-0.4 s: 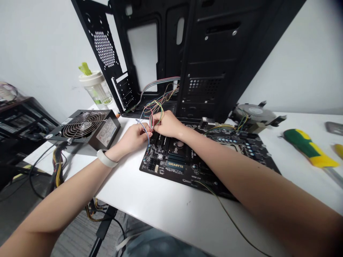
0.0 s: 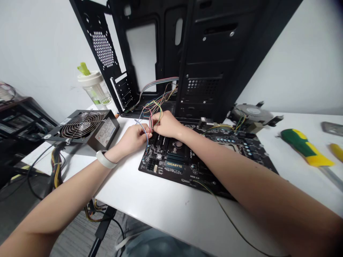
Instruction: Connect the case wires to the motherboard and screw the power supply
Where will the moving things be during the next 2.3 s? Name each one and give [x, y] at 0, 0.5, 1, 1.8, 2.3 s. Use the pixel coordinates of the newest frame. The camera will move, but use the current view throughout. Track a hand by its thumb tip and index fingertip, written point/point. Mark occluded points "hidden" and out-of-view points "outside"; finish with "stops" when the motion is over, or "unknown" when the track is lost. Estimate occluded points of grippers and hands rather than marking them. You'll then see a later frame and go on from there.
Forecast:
right hand: [156, 127]/[150, 129] [155, 127]/[151, 129] [155, 127]/[151, 129] [157, 127]/[152, 128] [163, 106]/[162, 107]

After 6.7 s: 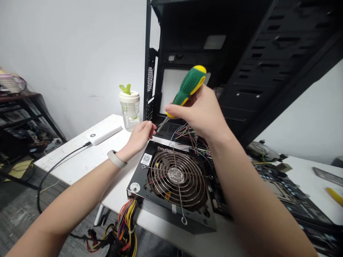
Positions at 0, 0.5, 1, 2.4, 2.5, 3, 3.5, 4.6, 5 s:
green and yellow screwdriver: [183, 94] [175, 103] [172, 106] [180, 114] [179, 113] [180, 123] [189, 124] [161, 103] [162, 103]
left hand: [152, 120]/[155, 130] [155, 127]/[154, 136] [157, 128]/[154, 138] [157, 127]/[155, 135] [157, 127]/[155, 135] [157, 127]/[155, 135] [157, 128]/[156, 135] [166, 136]/[152, 135] [164, 136]/[153, 137]
right hand: [163, 108]/[177, 96] [158, 117]/[168, 106] [155, 120]/[163, 110] [166, 133]/[174, 116] [162, 131]/[172, 115] [165, 143]/[170, 130] [178, 142]/[176, 130] [157, 117]/[152, 102] [159, 124]/[152, 105]

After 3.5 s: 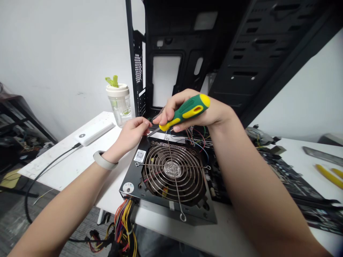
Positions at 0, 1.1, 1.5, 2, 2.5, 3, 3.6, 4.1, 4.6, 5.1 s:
green and yellow screwdriver: [182, 114] [151, 94] [151, 93] [159, 94] [153, 94] [157, 93] [158, 94] [149, 94] [150, 94] [153, 95]
left hand: [150, 122]/[149, 130] [159, 129]/[145, 130] [157, 130]/[146, 132] [157, 131]/[146, 131] [158, 131]/[151, 136] [159, 130]/[146, 132] [157, 132]/[145, 134] stops
right hand: [171, 135]/[169, 121] [147, 109]/[140, 94] [149, 117]/[141, 96] [142, 121]/[150, 107] [151, 118]/[145, 102] [145, 118]/[145, 106] [144, 121]/[148, 108] [147, 120]/[145, 109] [146, 118]/[143, 104] [146, 125]/[147, 109]

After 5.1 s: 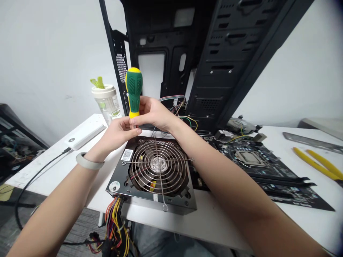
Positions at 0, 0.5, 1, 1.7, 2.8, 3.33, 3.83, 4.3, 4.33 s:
green and yellow screwdriver: [134, 95] [134, 95] [136, 95] [137, 95] [129, 95] [127, 95] [130, 95] [128, 94] [127, 94]
left hand: [143, 132]/[136, 130] [142, 131]/[138, 135] [141, 131]/[136, 131] [142, 132]/[138, 136] [141, 132]/[131, 135] [139, 132]/[138, 134] [141, 132]/[134, 133] [140, 132]/[129, 135] [141, 132]/[129, 135]
right hand: [130, 125]/[131, 109] [132, 119]/[125, 103] [128, 124]/[133, 108] [133, 117]/[125, 102] [127, 116]/[127, 108] [131, 116]/[125, 102] [130, 121]/[130, 107] [126, 119]/[137, 108] [127, 118]/[136, 107]

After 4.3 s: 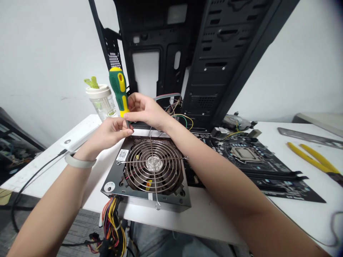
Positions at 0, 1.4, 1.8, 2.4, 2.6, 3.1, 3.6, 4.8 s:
green and yellow screwdriver: [120, 94] [120, 95] [127, 95] [124, 95] [122, 94] [122, 95] [125, 95] [129, 94]
left hand: [136, 132]/[125, 135] [136, 132]/[125, 135] [135, 132]/[132, 135] [134, 132]/[133, 136] [134, 131]/[128, 134] [133, 131]/[125, 135] [133, 131]/[129, 135] [134, 129]/[129, 134]
right hand: [121, 118]/[130, 107] [125, 120]/[115, 106] [123, 124]/[127, 108] [124, 119]/[118, 102] [122, 117]/[117, 106] [122, 123]/[123, 107] [124, 124]/[124, 108] [127, 121]/[127, 106]

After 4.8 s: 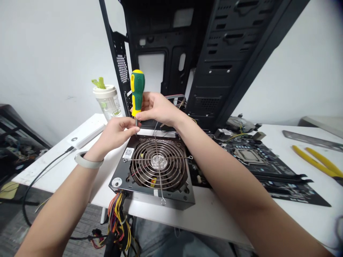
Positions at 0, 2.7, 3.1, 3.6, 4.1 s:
green and yellow screwdriver: [137, 95] hidden [105, 119] [98, 119] [91, 124]
left hand: [140, 128]/[135, 133] [115, 182]/[123, 173] [112, 182]/[121, 169] [110, 180]/[125, 171] [112, 180]/[126, 176]

